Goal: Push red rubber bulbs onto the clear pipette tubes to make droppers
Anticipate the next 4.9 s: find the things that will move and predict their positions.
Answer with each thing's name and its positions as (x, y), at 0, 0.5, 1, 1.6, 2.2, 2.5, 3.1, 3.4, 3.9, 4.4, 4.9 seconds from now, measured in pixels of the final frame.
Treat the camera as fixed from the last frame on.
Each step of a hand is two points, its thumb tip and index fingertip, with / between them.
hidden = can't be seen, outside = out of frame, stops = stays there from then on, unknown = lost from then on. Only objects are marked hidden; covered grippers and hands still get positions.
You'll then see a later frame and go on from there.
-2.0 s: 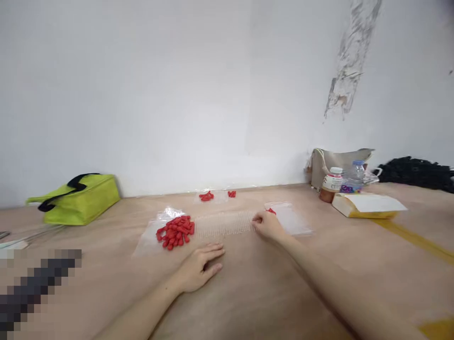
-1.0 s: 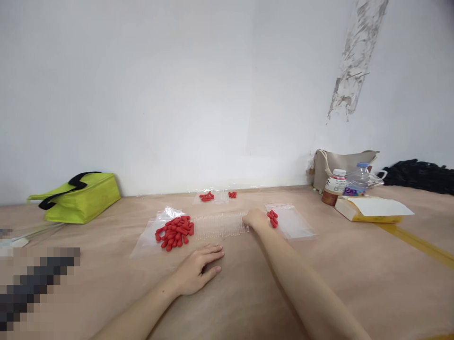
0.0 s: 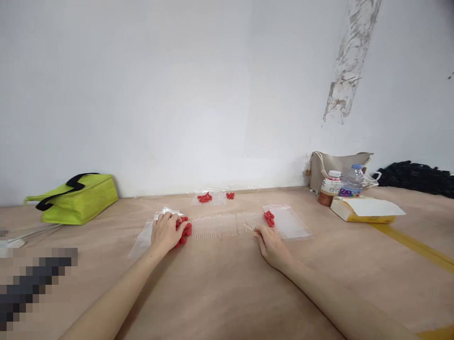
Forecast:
red rubber bulb: hidden (212, 241) (218, 240) (221, 245) (220, 245) (219, 246) (221, 244) (222, 247) (223, 250) stops
clear pipette tube: (251, 229) (246, 229) (242, 232) (235, 243) (234, 246) (233, 247) (233, 244) (234, 247) (234, 248) (234, 251) (234, 252)
left hand: (187, 222)/(182, 227) (216, 245)/(217, 241) (220, 241)/(224, 242) (225, 248)/(228, 247) (225, 247)/(228, 247) (224, 248)/(227, 246) (224, 247)/(228, 245) (224, 247)/(228, 250) (226, 251)/(230, 255) stops
right hand: (258, 235)/(254, 234) (251, 233)/(246, 232) (248, 237)/(243, 238) (243, 246)/(238, 246) (241, 249)/(237, 249) (240, 249)/(236, 248) (241, 248)/(237, 248) (240, 248)/(235, 248) (242, 247)/(235, 249) (241, 249)/(239, 253) (237, 251)/(238, 258)

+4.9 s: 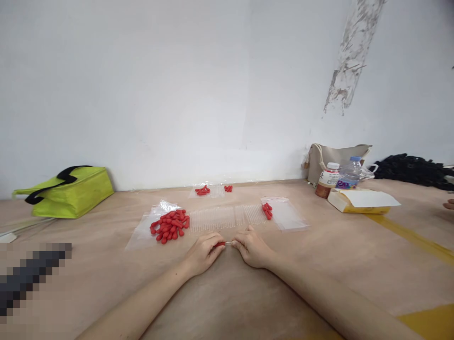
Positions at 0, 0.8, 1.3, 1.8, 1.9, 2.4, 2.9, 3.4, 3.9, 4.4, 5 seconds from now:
red rubber bulb: (221, 244) (273, 202) (268, 205) (269, 205) (269, 205) hidden hidden hidden hidden hidden hidden
clear pipette tube: (231, 244) (278, 210) (275, 213) hidden hidden hidden hidden hidden hidden hidden hidden
red rubber bulb: hidden hidden hidden hidden hidden hidden hidden hidden (254, 200) (236, 224) (237, 235)
clear pipette tube: hidden hidden hidden hidden hidden hidden hidden hidden hidden (219, 226) (223, 235)
left hand: (224, 244)/(227, 248) (216, 241)/(220, 241) (216, 241)/(220, 244) (217, 241)/(220, 243) (216, 241)/(218, 244) (204, 227)/(201, 229) (205, 215)/(201, 216) (203, 214)/(197, 217) (200, 216)/(197, 216) (215, 225)/(216, 228) (217, 238)/(221, 236)
right hand: (235, 242)/(236, 249) (276, 209)/(276, 208) (273, 210)/(272, 210) (275, 210)/(274, 211) (271, 209)/(271, 211) (259, 206)/(261, 208) (259, 206)/(262, 208) (257, 204)/(262, 206) (254, 202)/(257, 206) (239, 228)/(236, 222) (237, 238)/(231, 236)

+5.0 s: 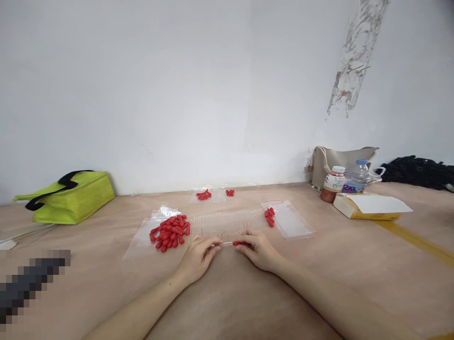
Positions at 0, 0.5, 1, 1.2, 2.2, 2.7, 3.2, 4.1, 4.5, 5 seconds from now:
red rubber bulb: (239, 244) (239, 247) (239, 251) (240, 250) (243, 244) (243, 244) (245, 242) (244, 223) (278, 204) (273, 208)
clear pipette tube: (224, 244) (226, 247) (227, 252) (228, 251) (226, 247) (229, 247) (229, 246) (232, 237) (286, 213) (280, 217)
left hand: (218, 247)/(223, 246) (221, 250)/(224, 253) (222, 252)/(227, 256) (223, 251)/(228, 255) (219, 249)/(222, 246) (222, 252)/(224, 248) (221, 251)/(223, 247) (226, 249)/(228, 245) (209, 237)/(209, 237) (210, 239)/(206, 244)
right hand: (239, 247)/(233, 246) (236, 252)/(234, 253) (237, 254)/(233, 256) (237, 255)/(235, 255) (238, 248)/(238, 248) (239, 242)/(241, 250) (238, 246)/(238, 247) (239, 227)/(238, 214) (276, 205)/(276, 206) (270, 211)/(274, 215)

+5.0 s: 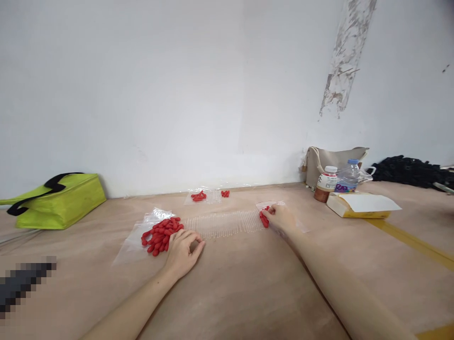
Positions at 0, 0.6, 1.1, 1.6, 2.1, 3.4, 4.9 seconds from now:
red rubber bulb: hidden (264, 211) (235, 247) (236, 246) (246, 229) (233, 243) (238, 245)
clear pipette tube: hidden hidden hidden hidden (203, 220) (222, 244) (224, 247)
left hand: (203, 242)/(200, 246) (200, 239)/(197, 244) (191, 226)/(191, 230) (198, 220)/(194, 221) (204, 218)/(201, 222) (218, 246)/(220, 247) (219, 248)/(220, 248)
right hand: (265, 211)/(268, 216) (262, 211)/(265, 216) (238, 245)/(244, 250) (237, 250)/(233, 246) (245, 233)/(242, 226) (232, 248)/(226, 243) (235, 249)/(235, 247)

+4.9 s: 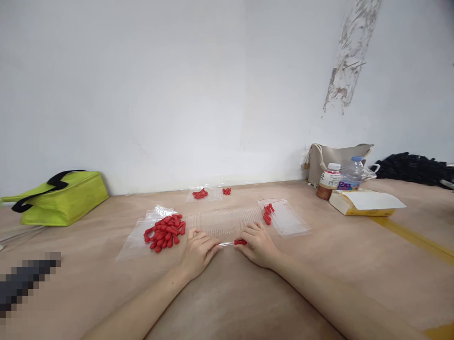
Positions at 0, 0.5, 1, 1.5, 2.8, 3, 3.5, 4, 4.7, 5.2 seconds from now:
red rubber bulb: (240, 242) (239, 245) (236, 246) (238, 233) (269, 204) hidden hidden hidden hidden hidden
clear pipette tube: (226, 244) (226, 246) (227, 246) (226, 240) (276, 212) hidden hidden hidden hidden hidden
red rubber bulb: hidden hidden hidden hidden hidden hidden (267, 210) (266, 209) (249, 214) (236, 236)
clear pipette tube: hidden hidden hidden hidden hidden hidden hidden hidden (209, 222) (222, 237)
left hand: (221, 244)/(223, 244) (222, 247)/(223, 250) (223, 247)/(223, 250) (222, 243)/(225, 244) (220, 244)/(223, 247) (219, 244)/(222, 246) (190, 228)/(189, 227) (200, 216)/(196, 218) (207, 219)/(206, 223) (209, 239)/(221, 237)
right hand: (237, 245)/(237, 243) (234, 246)/(235, 246) (233, 248)/(233, 249) (232, 240)/(233, 231) (270, 207)/(269, 206) (267, 211)/(272, 215) (268, 213)/(271, 219) (268, 211)/(271, 219) (251, 216)/(252, 218) (236, 239)/(230, 239)

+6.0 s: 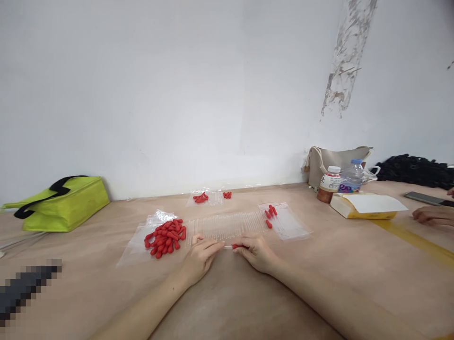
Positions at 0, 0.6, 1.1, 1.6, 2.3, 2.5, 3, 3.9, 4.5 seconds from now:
red rubber bulb: (236, 246) (236, 250) (234, 250) (237, 248) (237, 247) (238, 236) (277, 199) (276, 209) hidden
clear pipette tube: (227, 246) (227, 250) (226, 251) (226, 250) (226, 250) (226, 244) (285, 203) (283, 218) hidden
left hand: (216, 249)/(227, 245) (219, 251)/(228, 249) (221, 251)/(231, 249) (221, 251)/(223, 251) (220, 252)/(222, 253) (221, 251)/(225, 249) (220, 250)/(223, 249) (216, 247)/(219, 246) (206, 241)/(204, 244)
right hand: (237, 248)/(230, 249) (234, 253)/(232, 252) (232, 254)/(228, 251) (235, 251)/(236, 250) (235, 251)/(234, 250) (235, 239)/(235, 233) (274, 202)/(275, 201) (279, 211)/(278, 210) (267, 213)/(270, 217)

